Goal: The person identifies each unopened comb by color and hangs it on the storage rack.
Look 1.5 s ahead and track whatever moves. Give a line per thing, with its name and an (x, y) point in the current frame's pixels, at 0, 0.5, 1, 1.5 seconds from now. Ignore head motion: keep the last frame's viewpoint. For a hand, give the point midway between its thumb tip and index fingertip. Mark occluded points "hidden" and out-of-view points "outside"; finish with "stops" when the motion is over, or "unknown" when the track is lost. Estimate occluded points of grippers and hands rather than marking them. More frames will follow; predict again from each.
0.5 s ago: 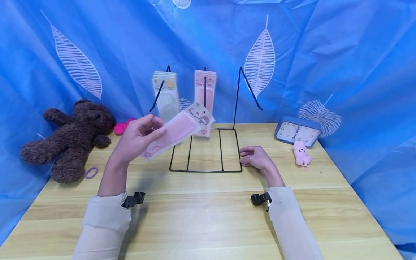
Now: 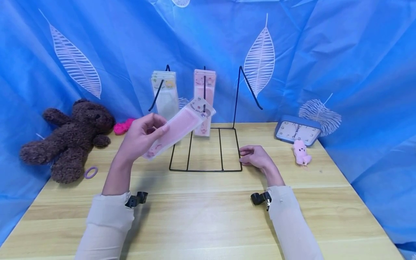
pink comb in clear packaging: (179, 128) (191, 125) (206, 119) (207, 112)
left hand: (166, 126) (182, 125) (198, 119) (200, 112)

